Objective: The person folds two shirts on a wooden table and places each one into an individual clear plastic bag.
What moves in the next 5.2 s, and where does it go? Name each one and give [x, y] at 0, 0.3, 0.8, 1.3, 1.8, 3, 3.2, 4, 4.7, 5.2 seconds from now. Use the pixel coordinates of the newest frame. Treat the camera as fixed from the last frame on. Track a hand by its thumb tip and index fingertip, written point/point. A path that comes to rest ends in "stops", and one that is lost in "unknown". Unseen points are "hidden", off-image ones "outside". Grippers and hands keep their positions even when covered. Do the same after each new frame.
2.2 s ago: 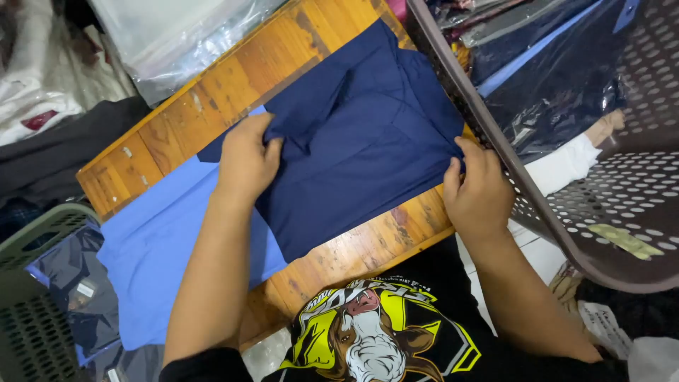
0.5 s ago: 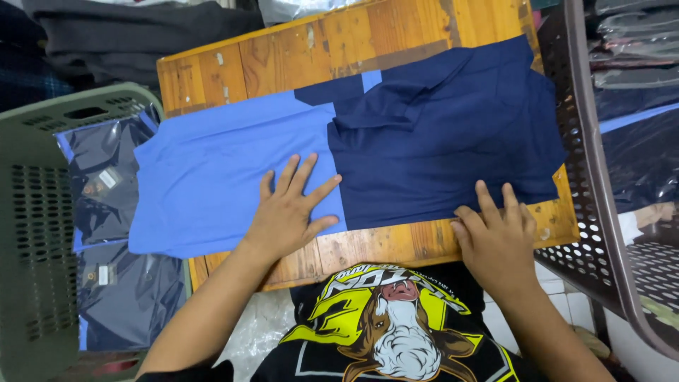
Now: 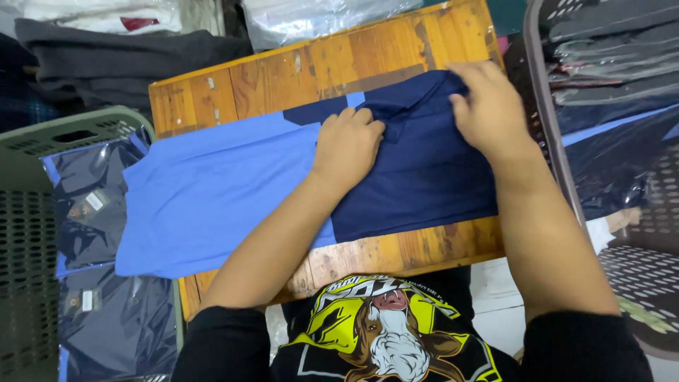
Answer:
navy and light blue shirt: [329, 175] [326, 173] [328, 170] [328, 173] [327, 166] [327, 166] [312, 172] [307, 168] [286, 173] [334, 165]
left hand: [378, 134]/[374, 139] [349, 116]/[348, 117] [338, 176]/[325, 161] [321, 148]/[322, 136] [371, 197]/[373, 156] [235, 260]/[215, 230] [149, 274]/[139, 268] [142, 256]/[149, 258] [149, 270]/[149, 268] [272, 260]/[267, 231]
right hand: [457, 98]/[450, 64] [441, 75]/[436, 66] [448, 174]/[455, 158] [446, 131]/[445, 118] [385, 190]/[393, 145] [303, 211]/[303, 169] [261, 197]/[266, 163] [129, 169]/[137, 161] [155, 130]/[151, 124] [267, 111]/[258, 117]

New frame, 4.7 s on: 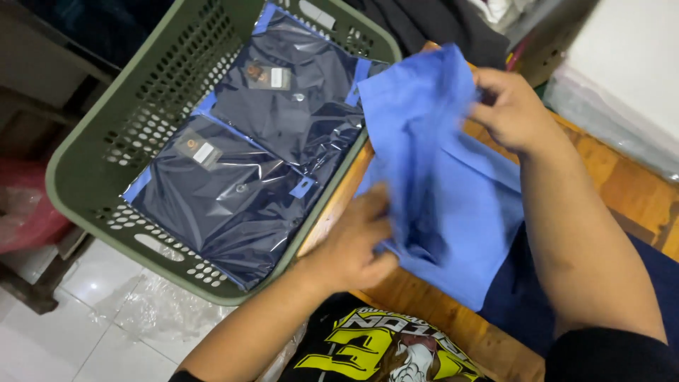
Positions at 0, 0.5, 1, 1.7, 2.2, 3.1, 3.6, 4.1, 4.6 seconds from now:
navy and light blue shirt: [504, 233] [509, 244] [521, 246] [520, 257] [527, 263] [561, 270] [555, 270] [560, 272] [546, 270]
left hand: [401, 244]/[400, 242] [421, 285]/[442, 261] [463, 305]/[512, 285] [458, 305]/[494, 278] [497, 339]/[521, 294] [565, 203]/[583, 180] [560, 289]/[583, 245] [450, 195]/[441, 166] [419, 188]/[405, 177]
right hand: [451, 108]/[453, 101] [529, 169]/[509, 162] [533, 183]/[528, 161] [534, 194]/[544, 171] [514, 291]/[536, 287] [539, 297]/[570, 261] [532, 295]/[568, 263] [527, 279]/[557, 253] [484, 278]/[516, 244]

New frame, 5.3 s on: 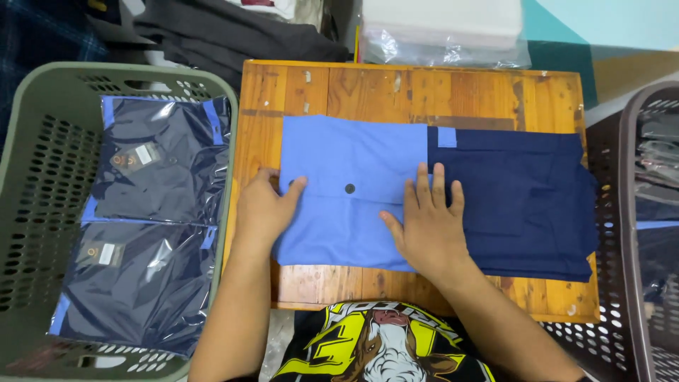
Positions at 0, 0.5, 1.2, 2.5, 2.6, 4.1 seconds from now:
navy and light blue shirt: [430, 198] [431, 198] [501, 203] [505, 206] [505, 204] [488, 213]
left hand: [304, 182]/[281, 179] [306, 192]/[289, 180] [459, 199]/[443, 159] [467, 136]/[460, 117] [460, 134]/[450, 128] [543, 146]/[521, 142]
right hand: [380, 213]/[409, 185] [375, 226]/[392, 183] [516, 268]/[465, 170] [584, 193]/[578, 198] [584, 194]/[579, 193] [574, 222]/[575, 229]

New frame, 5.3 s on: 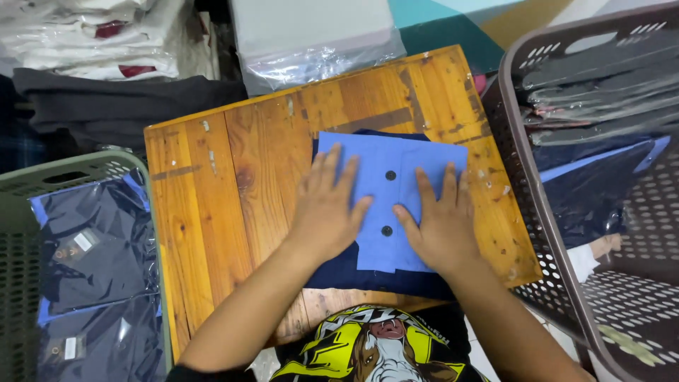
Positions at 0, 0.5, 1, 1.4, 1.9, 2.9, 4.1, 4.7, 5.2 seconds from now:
clear plastic bag: hidden hidden hidden hidden hidden [304, 3] outside [310, 49] [359, 153]
left hand: [367, 198]/[353, 161] [369, 211]/[343, 171] [388, 267]/[369, 204] [383, 261]/[368, 202] [381, 260]/[366, 202] [379, 261]/[367, 203] [352, 98]/[340, 70] [275, 65]/[287, 36] [337, 65]/[335, 44]
right hand: [397, 208]/[422, 174] [391, 217]/[420, 177] [383, 180]/[395, 152] [337, 80]/[332, 45] [329, 57]/[319, 37] [330, 49]/[334, 54] [335, 61]/[343, 61] [344, 138]/[353, 137] [381, 269]/[387, 265]

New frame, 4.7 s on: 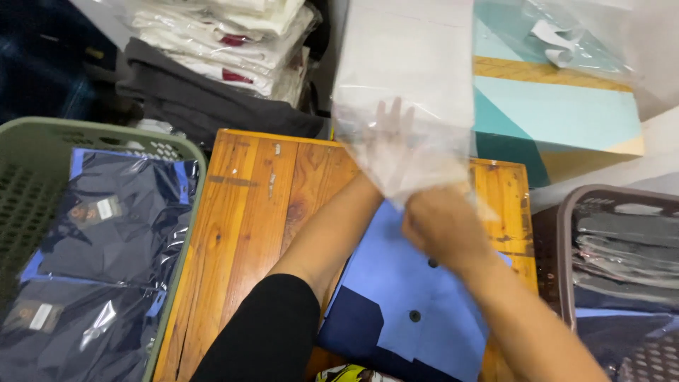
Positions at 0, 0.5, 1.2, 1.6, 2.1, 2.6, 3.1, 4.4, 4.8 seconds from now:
clear plastic bag: [408, 127] [429, 240] [423, 260] [403, 262] [406, 258] [398, 247] [394, 243] [323, 187] [302, 209]
clear plastic bag: hidden hidden [434, 227] [444, 194] [413, 90] [401, 60] [404, 87] stops
left hand: [366, 124]/[382, 102] [407, 136]/[409, 116] [373, 209]/[373, 200] [353, 210]/[354, 195] [345, 208]/[344, 196] [345, 207]/[340, 199] [349, 207]/[336, 195] [305, 219]/[311, 203] [311, 268]/[310, 246]
right hand: [408, 213]/[417, 216] [410, 357]/[419, 357] [395, 366]/[410, 352] [426, 264]/[441, 240] [489, 108]/[501, 112] [408, 76]/[408, 64] [412, 82]/[429, 46] [349, 364]/[362, 319] [402, 366]/[389, 324]

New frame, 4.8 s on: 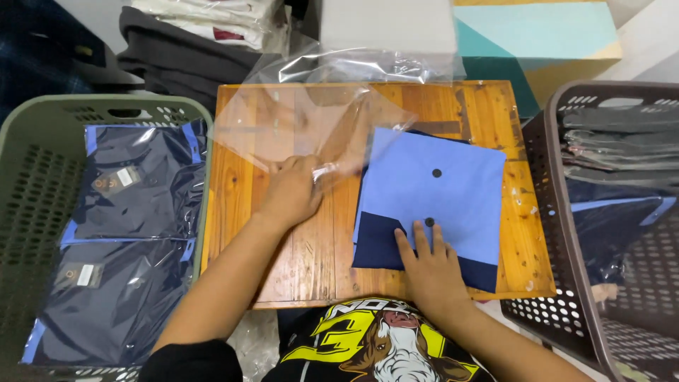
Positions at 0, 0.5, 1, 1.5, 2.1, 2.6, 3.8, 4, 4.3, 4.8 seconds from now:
navy and light blue shirt: [430, 210] [464, 215] [515, 216] [427, 200] [402, 204] [407, 219] stops
clear plastic bag: [308, 122] [299, 126] [299, 126] [299, 126] [299, 126] [364, 106] [314, 102] [314, 98] [313, 97] [315, 102]
left hand: [323, 188]/[319, 169] [362, 219]/[350, 173] [402, 195]/[423, 171] [396, 162]/[396, 133] [350, 183]/[331, 186] [351, 175]/[345, 164] [322, 155]/[294, 119] stops
right hand: [418, 266]/[401, 231] [518, 233]/[501, 196] [593, 232]/[608, 173] [487, 233]/[480, 218] [462, 214]/[483, 210] [466, 218]/[487, 209] [361, 128]/[357, 107] [368, 121]/[361, 110] [367, 120]/[349, 106] [386, 118]/[384, 107]

